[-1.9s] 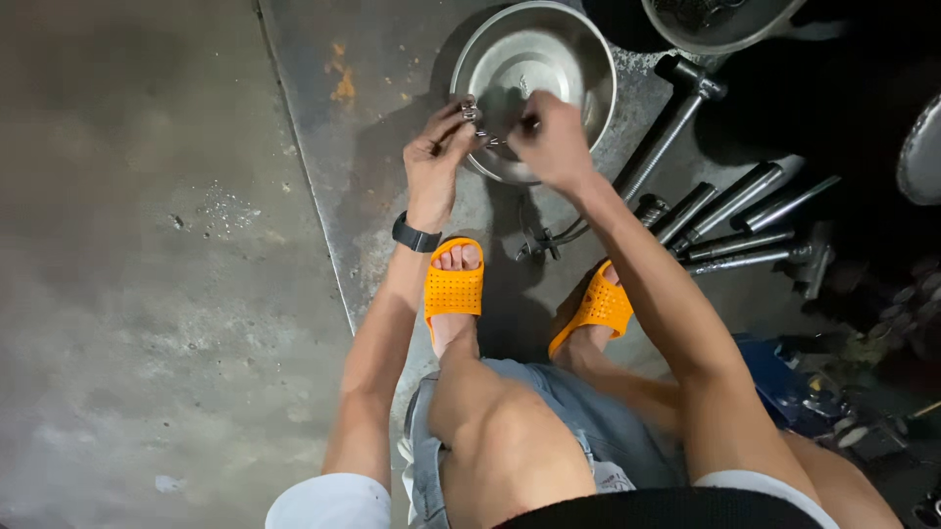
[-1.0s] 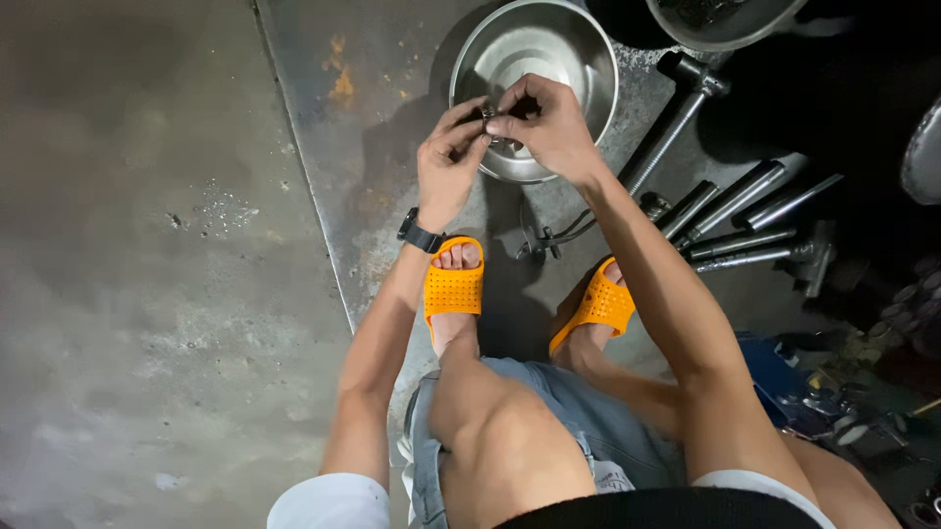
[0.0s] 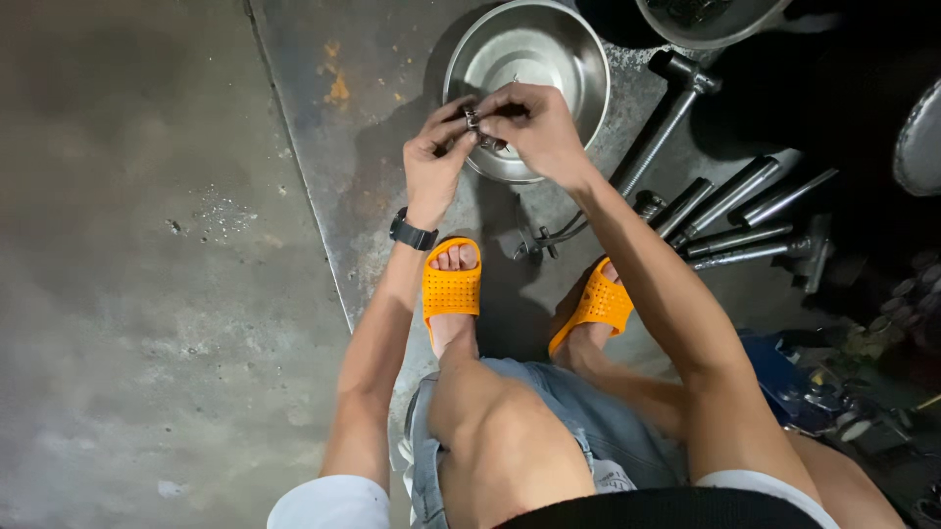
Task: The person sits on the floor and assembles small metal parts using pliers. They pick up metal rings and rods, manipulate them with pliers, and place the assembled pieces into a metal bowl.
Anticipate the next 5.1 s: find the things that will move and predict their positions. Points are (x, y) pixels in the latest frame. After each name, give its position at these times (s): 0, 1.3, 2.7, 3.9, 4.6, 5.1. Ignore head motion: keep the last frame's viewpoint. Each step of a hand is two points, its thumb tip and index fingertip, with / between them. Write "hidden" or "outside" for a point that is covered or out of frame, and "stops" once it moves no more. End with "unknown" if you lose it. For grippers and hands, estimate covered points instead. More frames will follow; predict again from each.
left hand: (478, 133)/(479, 119) (489, 135)/(487, 122) (486, 132)/(487, 119) (465, 106)/(471, 106) (475, 104)/(485, 105) (454, 113)/(463, 126)
right hand: (481, 122)/(478, 114) (486, 120)/(493, 110) (482, 123)/(491, 105) (480, 127)/(479, 114) (493, 110)/(498, 103) (523, 220)/(507, 211)

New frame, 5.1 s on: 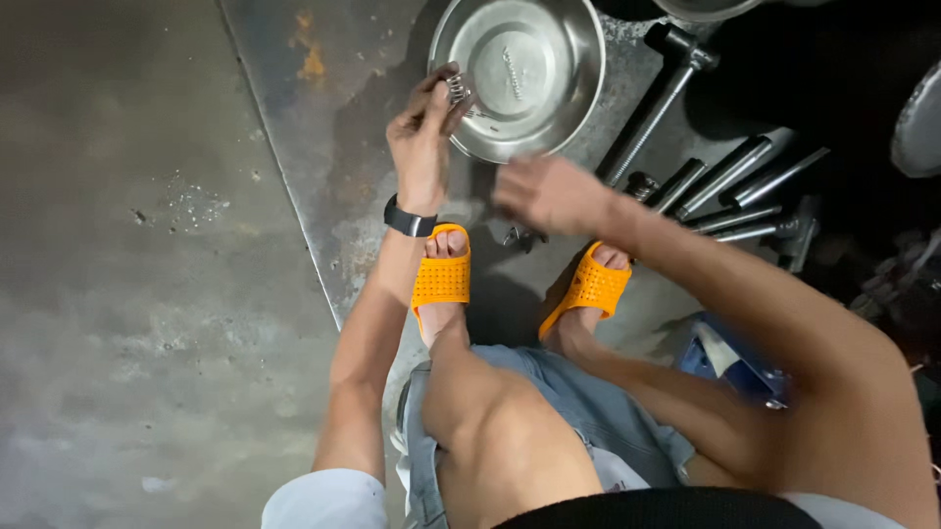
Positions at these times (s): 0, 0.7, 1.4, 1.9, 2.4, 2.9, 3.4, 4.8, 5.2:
small metal bearing cage ring: (456, 88) (455, 93) (483, 97) (482, 99) (481, 96) (480, 94) (479, 90) (409, 95) (414, 99)
metal pliers: (525, 235) (524, 246) (529, 114) (526, 117) (522, 119) (518, 118) (518, 115) (522, 232) (525, 239)
left hand: (442, 91)/(451, 105) (445, 98)/(458, 109) (477, 102)/(483, 98) (473, 101)/(485, 108) (470, 98)/(482, 108) (470, 98)/(480, 105) (473, 93)/(482, 104) (419, 111)/(417, 115) (419, 119)/(421, 110)
right hand: (515, 205)/(498, 196) (513, 259)/(549, 251) (530, 128)/(544, 119) (521, 141)/(541, 150) (518, 135)/(536, 140) (516, 133)/(535, 137) (523, 131)/(535, 132) (537, 236)/(532, 225) (499, 125)/(511, 124)

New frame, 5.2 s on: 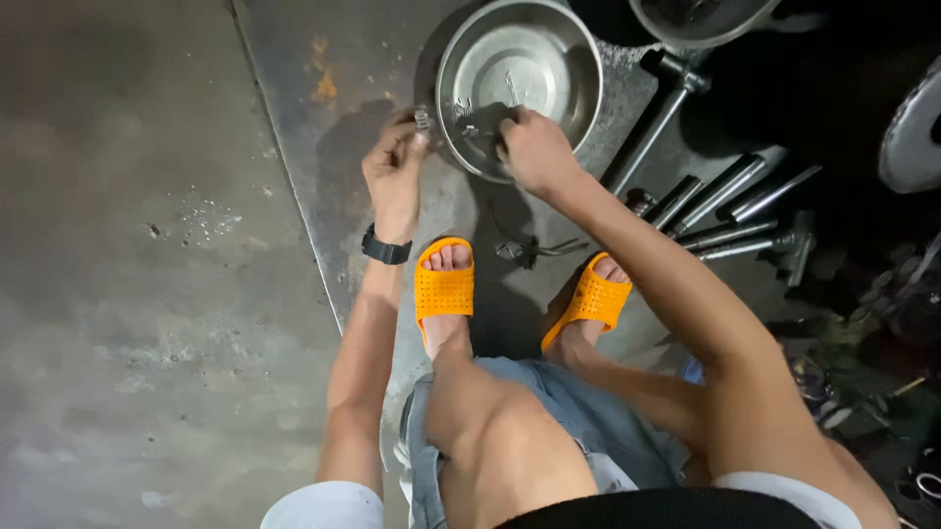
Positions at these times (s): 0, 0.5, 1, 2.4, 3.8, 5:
small metal bearing cage ring: (422, 119) (441, 116) (461, 118) (448, 128) (437, 117) (455, 115)
left hand: (426, 138)/(428, 130) (441, 130)/(448, 119) (462, 136)/(470, 126) (450, 142)/(456, 131) (443, 131)/(447, 123) (458, 132)/(463, 122)
right hand: (501, 143)/(513, 143) (488, 104)/(480, 98) (460, 128)/(477, 123) (498, 133)/(494, 136) (471, 136)/(481, 131) (461, 122)/(461, 113)

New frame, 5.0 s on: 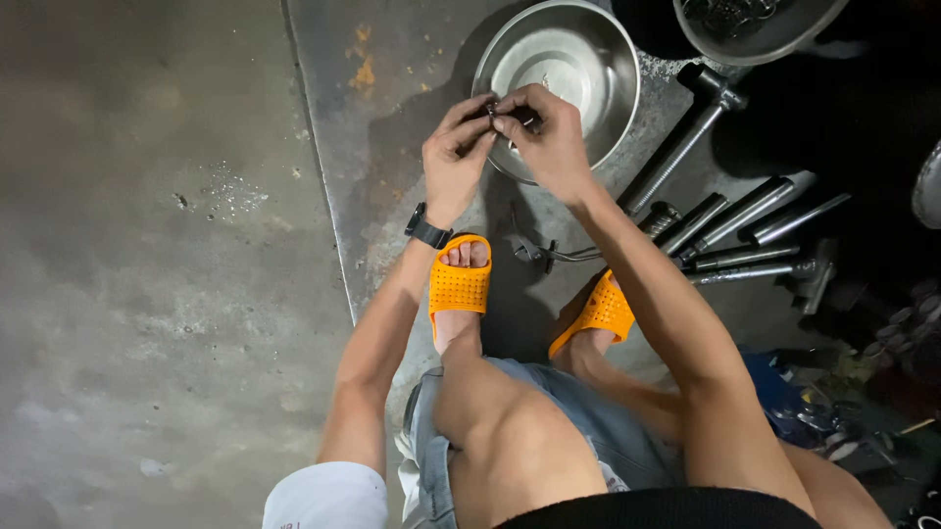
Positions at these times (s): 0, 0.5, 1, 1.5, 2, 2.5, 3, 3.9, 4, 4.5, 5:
small metal bearing cage ring: (493, 112) (489, 116) (482, 103) (488, 97) (516, 105) (518, 108) (516, 111) (515, 105) (516, 105) (499, 107) (471, 110)
metal pliers: (547, 254) (547, 254) (540, 254) (551, 143) (552, 124) (553, 131) (551, 134) (552, 132) (554, 132) (579, 170) (538, 238)
left hand: (494, 129)/(500, 119) (492, 132)/(493, 122) (481, 119)/(487, 110) (481, 106)/(493, 119) (512, 111)/(518, 111) (511, 113)/(518, 117) (511, 114)/(517, 120) (513, 107)/(516, 123) (512, 107)/(514, 120) (493, 109)/(502, 114) (473, 121)/(479, 125)
right hand: (498, 119)/(499, 110) (513, 241)/(518, 213) (541, 278)/(512, 232) (526, 179)/(546, 195) (552, 136)/(574, 145) (553, 143)/(574, 148) (550, 145)/(563, 139) (552, 143)/(571, 150) (554, 141)/(569, 147) (554, 158)/(571, 131) (527, 221)/(532, 209)

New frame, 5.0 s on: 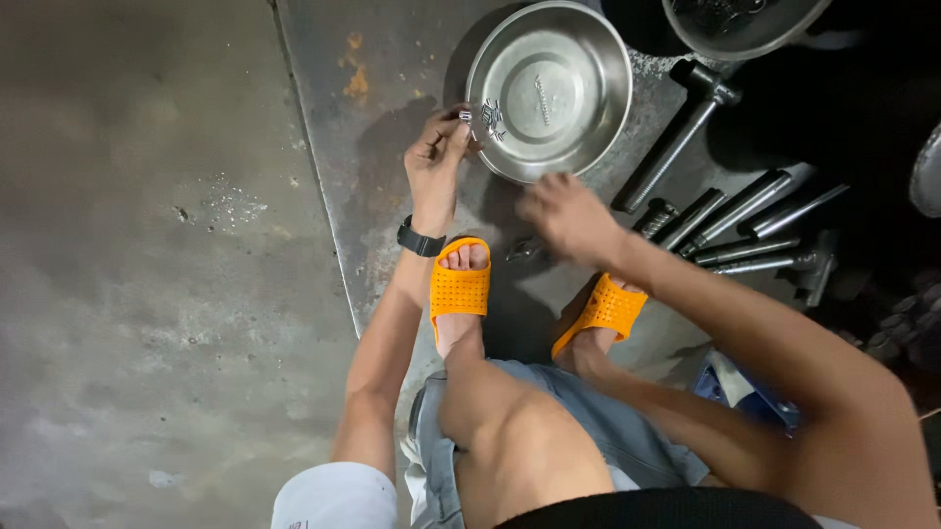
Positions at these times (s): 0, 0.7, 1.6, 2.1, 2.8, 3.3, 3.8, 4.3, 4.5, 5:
small metal bearing cage ring: (465, 116) (469, 113) (482, 120) (468, 117) (474, 118) (468, 120) (466, 122) (478, 127) (484, 130) (473, 127)
left hand: (466, 127)/(473, 130) (476, 129)/(475, 112) (482, 135)/(487, 123) (470, 131)/(475, 119) (479, 136)/(479, 122) (472, 137)/(475, 125) (474, 137)/(473, 127) (484, 143)/(483, 133) (493, 147)/(490, 137) (475, 138)/(478, 129)
right hand: (525, 223)/(529, 212) (515, 125)/(512, 121) (499, 125)/(497, 108) (510, 129)/(508, 127) (499, 125)/(491, 118) (519, 126)/(510, 129) (511, 134)/(511, 134) (485, 133)/(491, 118) (489, 133)/(502, 123) (548, 241)/(542, 222)

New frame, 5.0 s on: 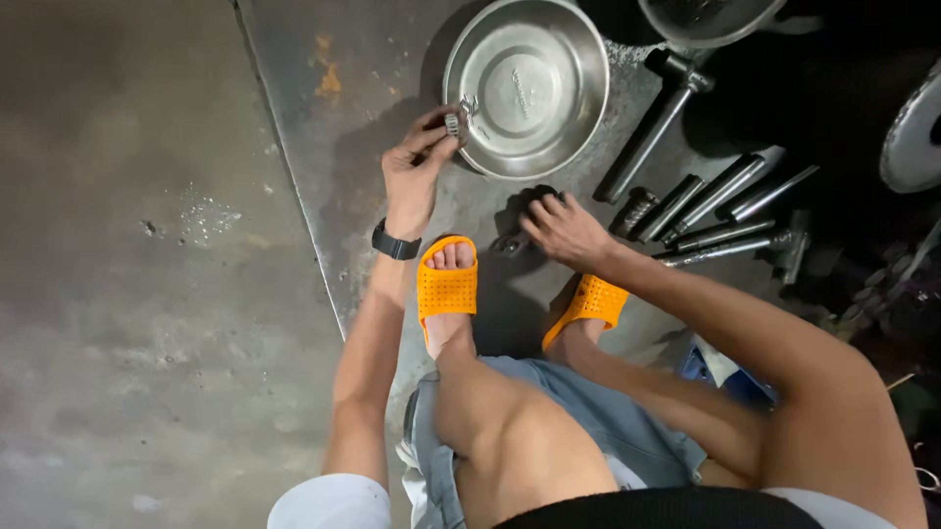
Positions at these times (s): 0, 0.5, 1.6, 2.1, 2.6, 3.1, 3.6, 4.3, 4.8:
small metal bearing cage ring: (453, 125) (456, 111) (502, 106) (497, 101) (497, 99) (463, 86) (474, 116) (646, 187) (710, 194)
metal pliers: (522, 240) (533, 146) (529, 123) (523, 122) (525, 123) (568, 177) (542, 227) (590, 275) (590, 275)
left hand: (456, 137)/(458, 127) (450, 120)/(460, 119) (495, 112)/(499, 118) (489, 106)/(493, 116) (493, 104)/(497, 116) (454, 93)/(469, 99) (485, 122)/(477, 130) (635, 192)/(620, 185) (718, 197)/(705, 163)
right hand: (533, 236)/(526, 217) (537, 165)/(559, 167) (537, 139)/(560, 140) (529, 136)/(548, 128) (533, 135)/(553, 125) (591, 180)/(592, 170) (565, 238)/(556, 223) (663, 228)/(662, 208) (700, 215)/(694, 217)

